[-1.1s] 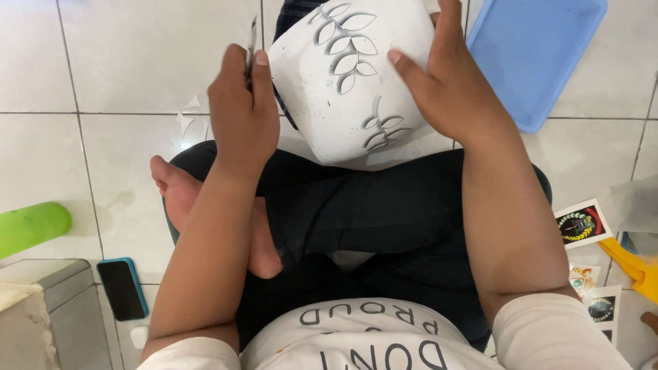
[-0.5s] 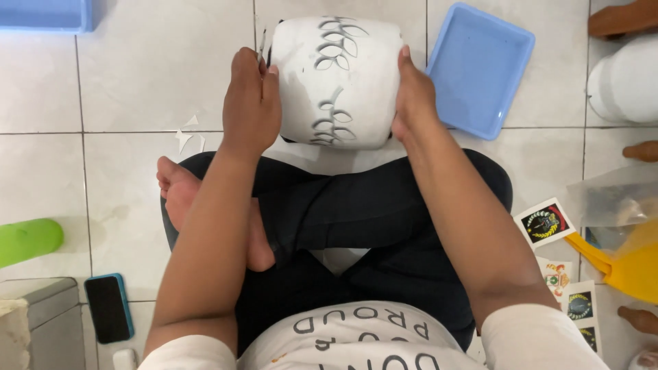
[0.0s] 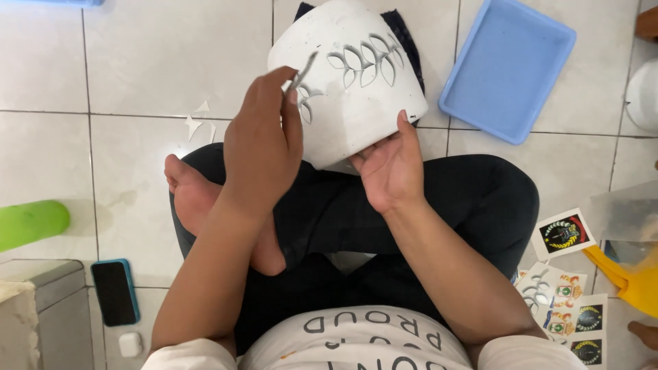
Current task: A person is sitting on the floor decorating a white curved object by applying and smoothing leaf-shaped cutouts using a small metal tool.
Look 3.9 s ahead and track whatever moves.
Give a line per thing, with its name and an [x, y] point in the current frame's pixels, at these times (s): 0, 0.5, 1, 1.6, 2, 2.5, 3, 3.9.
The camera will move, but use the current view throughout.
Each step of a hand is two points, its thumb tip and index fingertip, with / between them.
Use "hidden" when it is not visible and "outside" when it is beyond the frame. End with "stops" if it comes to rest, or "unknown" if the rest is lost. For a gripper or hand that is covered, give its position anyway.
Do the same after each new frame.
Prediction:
small metal craft knife: [299, 77] [333, 105] [340, 105] [342, 104] [340, 104] [334, 102] [330, 104] [325, 106]
left hand: [289, 98]/[292, 78] [312, 123]/[323, 100] [310, 121]/[329, 101] [313, 123]/[331, 101] [312, 122]/[329, 102] [305, 119]/[322, 105] [299, 116]/[316, 108] [294, 119]/[313, 108]
right hand: [402, 113]/[382, 98] [373, 115]/[364, 100] [377, 122]/[372, 109] [379, 125]/[375, 111] stops

